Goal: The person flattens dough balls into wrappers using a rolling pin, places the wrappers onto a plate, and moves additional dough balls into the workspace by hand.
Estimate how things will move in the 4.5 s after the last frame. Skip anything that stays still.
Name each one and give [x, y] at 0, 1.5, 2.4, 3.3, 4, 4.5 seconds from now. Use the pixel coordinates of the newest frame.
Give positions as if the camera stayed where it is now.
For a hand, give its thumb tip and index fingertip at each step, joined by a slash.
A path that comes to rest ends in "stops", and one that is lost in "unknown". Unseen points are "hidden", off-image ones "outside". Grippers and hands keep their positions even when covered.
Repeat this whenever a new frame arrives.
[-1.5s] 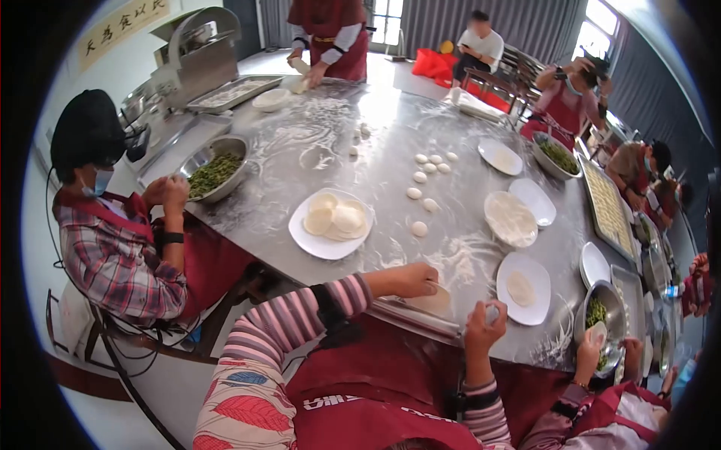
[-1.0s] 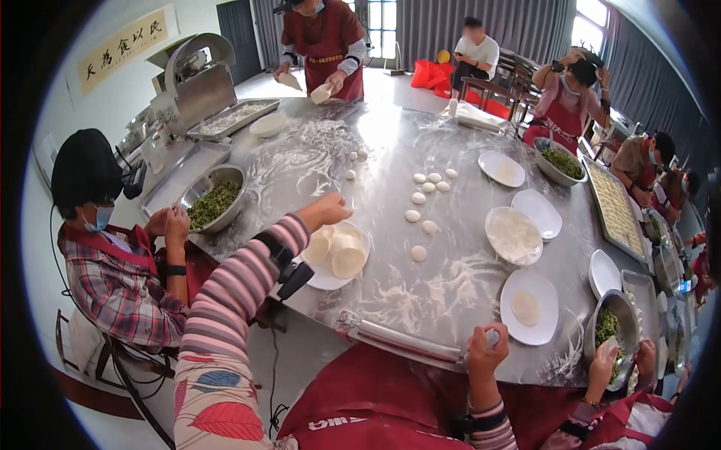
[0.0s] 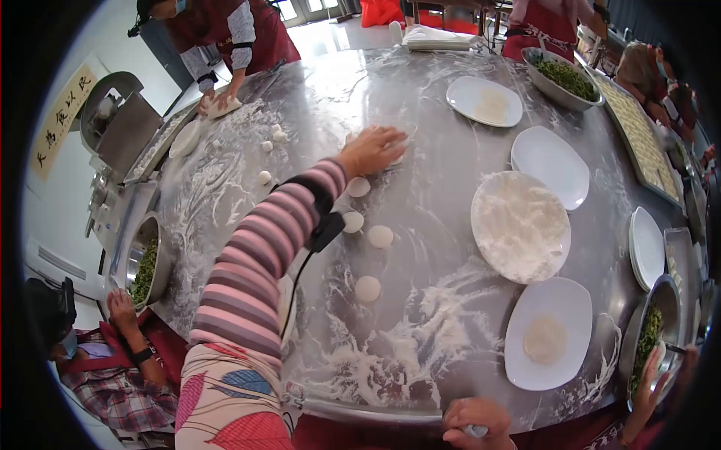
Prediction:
metal rolling pin with handle: [377, 414] outside outside [401, 406] [394, 409] [393, 403]
bunch of dough balls: [377, 166] [403, 303] [399, 310] stops
white dough piece: hidden hidden [405, 393] [408, 381] [406, 382] [409, 370]
left hand: [400, 154]/[406, 134] [374, 342]/[383, 299] [409, 398]/[409, 382] [404, 385]/[401, 377] [396, 388]/[396, 380] [402, 377]/[400, 369]
right hand: [444, 432]/[460, 415] [444, 445]/[454, 443] outside [455, 369]/[470, 365] [456, 369]/[469, 369] [447, 359]/[466, 355]

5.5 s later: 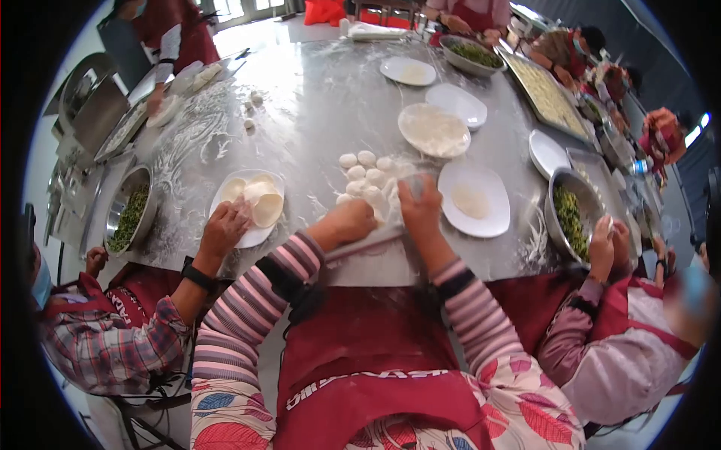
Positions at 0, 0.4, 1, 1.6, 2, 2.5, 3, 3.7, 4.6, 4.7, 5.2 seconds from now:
metal rolling pin with handle: [372, 241] [377, 247] [372, 257] [361, 266] [379, 268] [375, 264] [378, 244] [376, 246] [376, 239] [376, 255] [376, 271]
white dough piece: [376, 223] [379, 229] [376, 230] [259, 202] stops
white dough piece: hidden hidden hidden [343, 204] [380, 209] [370, 242] [373, 230] [375, 233] [375, 226] [383, 233] [382, 242]
left hand: [373, 223]/[366, 223] [375, 229]/[371, 226] [371, 231]/[366, 228] [334, 192]/[339, 171] [380, 205]/[383, 198] [369, 235]/[364, 232] [375, 226]/[372, 222] [375, 230]/[374, 225] [376, 224]/[371, 222] [375, 230]/[370, 227] [373, 233]/[371, 229]
right hand: [404, 183]/[413, 180] [408, 194]/[421, 189] [411, 204]/[425, 197] [418, 224]/[428, 227] [419, 228]/[428, 230] [417, 218]/[428, 217] [411, 195]/[422, 191] [407, 191]/[419, 186] [401, 182]/[414, 175] [413, 205]/[425, 198] [418, 231]/[430, 227]

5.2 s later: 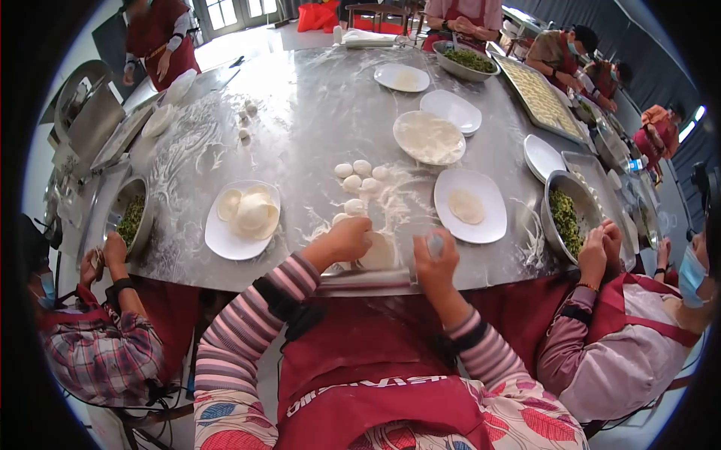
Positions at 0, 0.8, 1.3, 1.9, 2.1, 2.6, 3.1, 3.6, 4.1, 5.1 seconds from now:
metal rolling pin with handle: [372, 280] [369, 271] [355, 281] [361, 282] [368, 283] [371, 273] [369, 252] [371, 250] [367, 256] [365, 281]
white dough piece: [377, 251] [371, 248] [305, 235] [252, 217] stops
white dough piece: [341, 222] [341, 222] [341, 222] [341, 223] [367, 252] [371, 251] [369, 239] [371, 236] [377, 238] [368, 252]
left hand: [368, 242]/[366, 238] [359, 248]/[349, 250] [302, 222]/[291, 211] [346, 220]/[335, 217] [368, 243]/[358, 236] [364, 250]/[362, 248] [369, 234]/[364, 232] [372, 233]/[366, 229] [366, 232]/[364, 230] [362, 236]/[361, 232]
right hand: [413, 239]/[425, 235] [414, 220]/[426, 216] [419, 240]/[428, 241] [417, 241]/[427, 239] [416, 241]/[427, 238] [411, 222]/[426, 214] [401, 194]/[413, 190] [397, 193]/[410, 187] [401, 200]/[415, 194] [411, 243]/[421, 237]

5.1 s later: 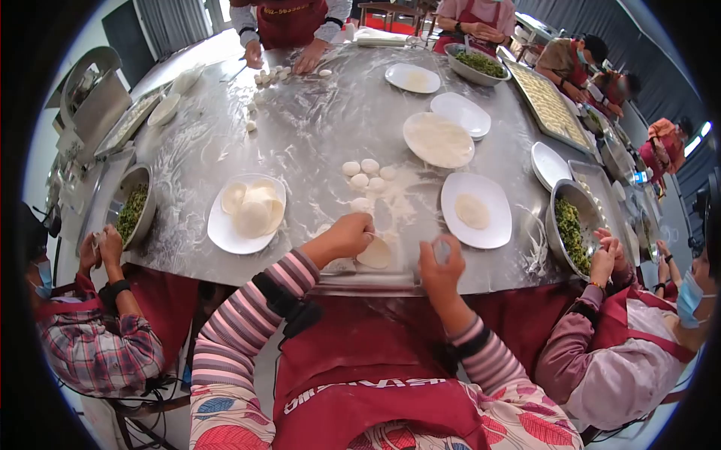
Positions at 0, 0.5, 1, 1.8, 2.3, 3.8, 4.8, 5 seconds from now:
metal rolling pin with handle: [372, 282] [370, 284] [362, 280] [372, 280] [373, 270] [374, 253] [368, 278] [371, 256]
white dough piece: [375, 253] [371, 255] [349, 253] [258, 211] stops
white dough piece: [362, 206] [362, 206] [362, 206] [370, 213] [378, 243] [380, 238] [378, 252] [380, 243]
left hand: [369, 237]/[369, 232] [366, 239]/[364, 235] [348, 252]/[342, 246] [376, 216]/[365, 209] [367, 236]/[367, 232] [377, 235]/[373, 231] stops
right hand: [419, 247]/[430, 241] [417, 241]/[428, 234] [421, 241]/[432, 241] [421, 244]/[432, 242] [417, 217]/[429, 215] [406, 199]/[419, 192] [418, 238]/[431, 231] [408, 202]/[421, 196]

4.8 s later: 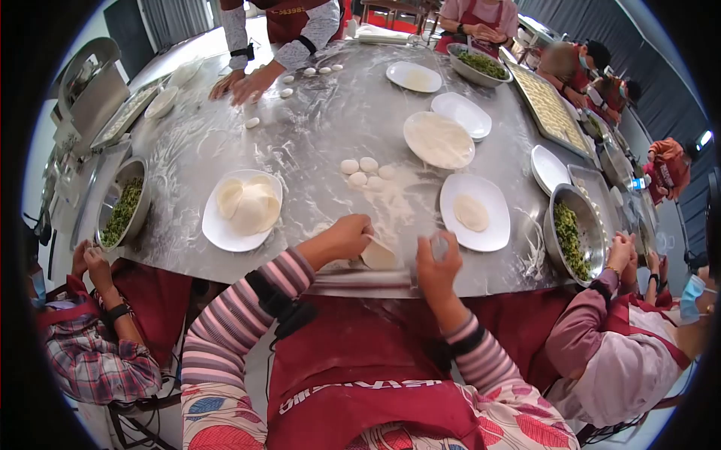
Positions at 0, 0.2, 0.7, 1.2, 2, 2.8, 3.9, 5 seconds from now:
metal rolling pin with handle: [367, 280] [370, 258] [353, 285] [363, 284] [371, 271] [374, 266] [374, 266] [348, 282]
white dough piece: [377, 254] [380, 246] [297, 234] [252, 207] [252, 207] [252, 207] [252, 207] hidden
white dough piece: [349, 166] [349, 166] [349, 166] [350, 166] [379, 240] [383, 242] [388, 244] [262, 209]
left hand: [371, 238]/[369, 235] [376, 237]/[371, 232] [293, 225]/[293, 217] [349, 163]/[344, 157] [371, 238]/[371, 236] [374, 244]/[371, 239] [378, 247]/[376, 245] [268, 193]/[261, 179]
right hand: [418, 241]/[432, 235] [409, 204]/[423, 198] [423, 248]/[433, 247] [421, 246]/[434, 244] [419, 228]/[431, 227] [418, 217]/[433, 212] [419, 218]/[432, 213] [426, 243]/[433, 246]

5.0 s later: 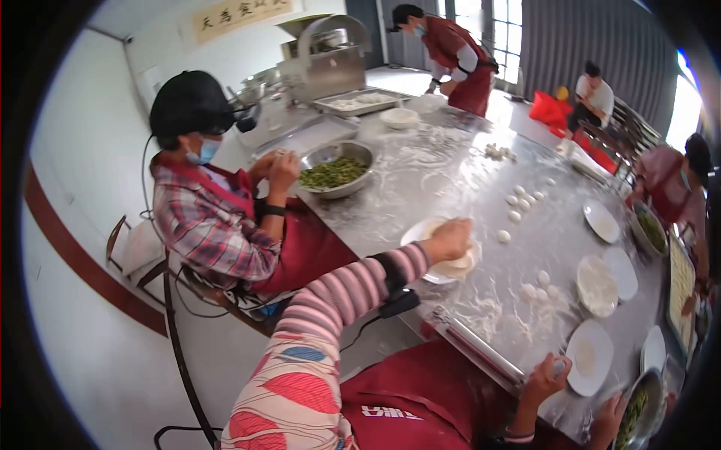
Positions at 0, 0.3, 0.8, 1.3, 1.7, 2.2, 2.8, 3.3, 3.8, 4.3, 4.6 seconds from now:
metal rolling pin with handle: [482, 350] [498, 363] [499, 365] [511, 360] [511, 351] [515, 341] [504, 355] [512, 344] [514, 344] [515, 346] [510, 354]
white dough piece: [528, 291] [534, 294] [523, 338] [527, 344] [522, 342] [519, 335] [515, 346] [518, 339] [519, 337] [523, 340] [519, 344]
left hand: [473, 252]/[473, 238] [530, 306]/[541, 293] [520, 333]/[520, 329] [516, 342]/[516, 341] [515, 340]/[515, 336] [521, 334]/[521, 329] [518, 333]/[515, 329] [522, 335]/[522, 332] [525, 334]/[518, 329] [525, 331]/[523, 329] [519, 335]/[517, 333]
right hand: [551, 355]/[554, 359] [551, 359]/[555, 361] [553, 354]/[557, 358] [558, 343]/[566, 337] [558, 332]/[566, 333] [559, 319]/[568, 322] [554, 342]/[561, 344] [559, 326]/[571, 326] [561, 322]/[571, 323] [559, 323]/[569, 325] [556, 339]/[565, 341]

